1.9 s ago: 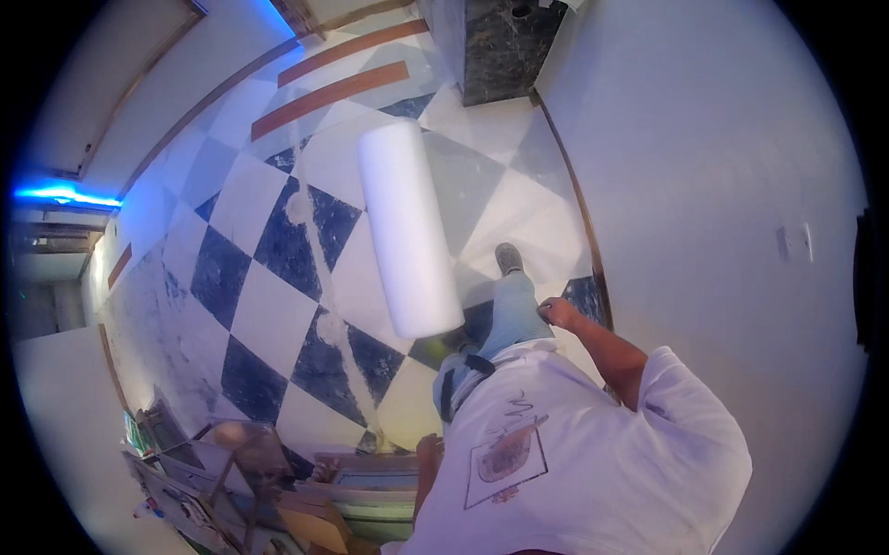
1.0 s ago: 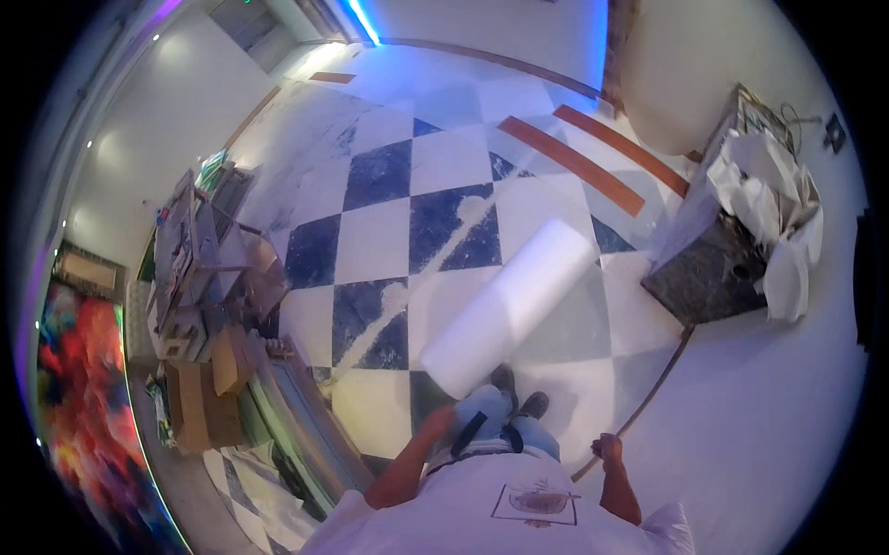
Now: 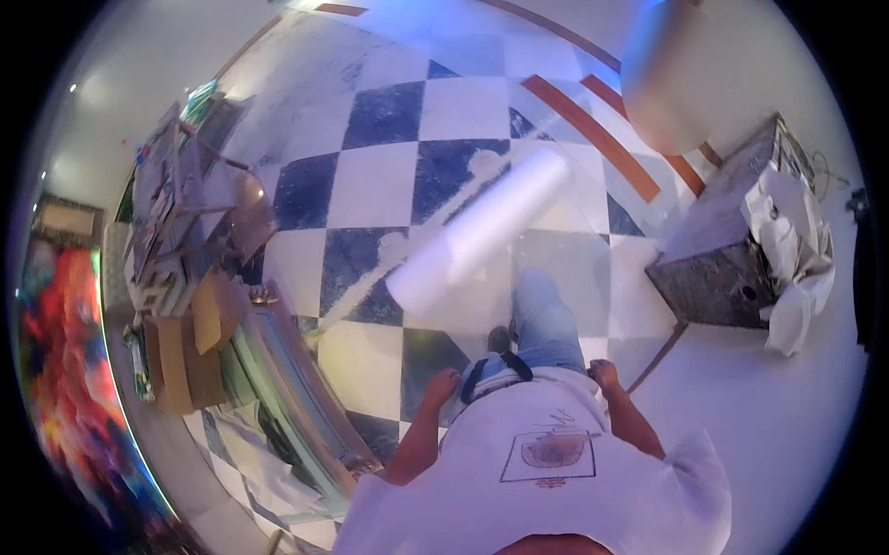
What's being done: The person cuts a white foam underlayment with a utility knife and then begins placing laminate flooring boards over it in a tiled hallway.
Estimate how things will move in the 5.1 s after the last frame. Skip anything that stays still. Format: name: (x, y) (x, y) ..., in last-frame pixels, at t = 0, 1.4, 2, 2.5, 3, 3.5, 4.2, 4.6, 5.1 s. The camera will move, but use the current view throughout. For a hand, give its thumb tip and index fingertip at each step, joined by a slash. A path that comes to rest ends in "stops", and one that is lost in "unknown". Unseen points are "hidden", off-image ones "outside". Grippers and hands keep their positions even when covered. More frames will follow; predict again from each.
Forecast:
left hand: (459, 376)/(459, 375) (411, 303)/(416, 305) (377, 239)/(380, 242) (398, 244)/(403, 249) (364, 211)/(363, 216) (345, 166)/(347, 172) (295, 103)/(298, 109) (272, 104)/(272, 108) (272, 84)/(273, 86)
right hand: (593, 363)/(588, 364) (565, 228)/(565, 232) (501, 169)/(505, 174) (476, 130)/(479, 134) (452, 87)/(454, 92) (419, 87)/(420, 89) (384, 77)/(388, 79) (336, 37)/(337, 40) (334, 30)/(337, 32)

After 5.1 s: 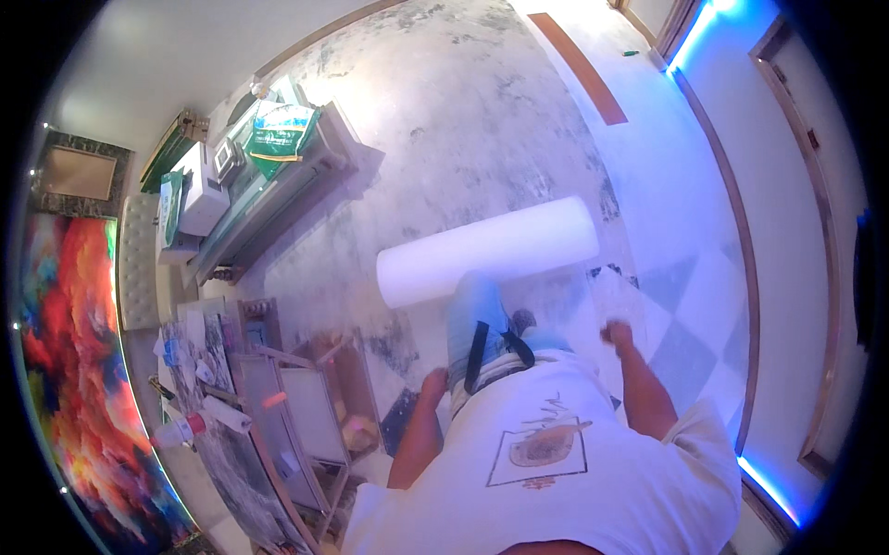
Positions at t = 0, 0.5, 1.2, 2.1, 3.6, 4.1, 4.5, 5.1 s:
left hand: (449, 373)/(449, 369) (407, 319)/(408, 320) (409, 322)/(407, 325) (387, 109)/(387, 112) (394, 16)/(394, 21) (399, 17)/(401, 23) (404, 1)/(405, 7) outside
right hand: (607, 324)/(605, 330) (567, 291)/(564, 295) (542, 252)/(541, 259) (538, 107)/(536, 112) (510, 53)/(506, 56) (531, 3)/(528, 8) (512, 48)/(508, 49) outside/(540, 2)

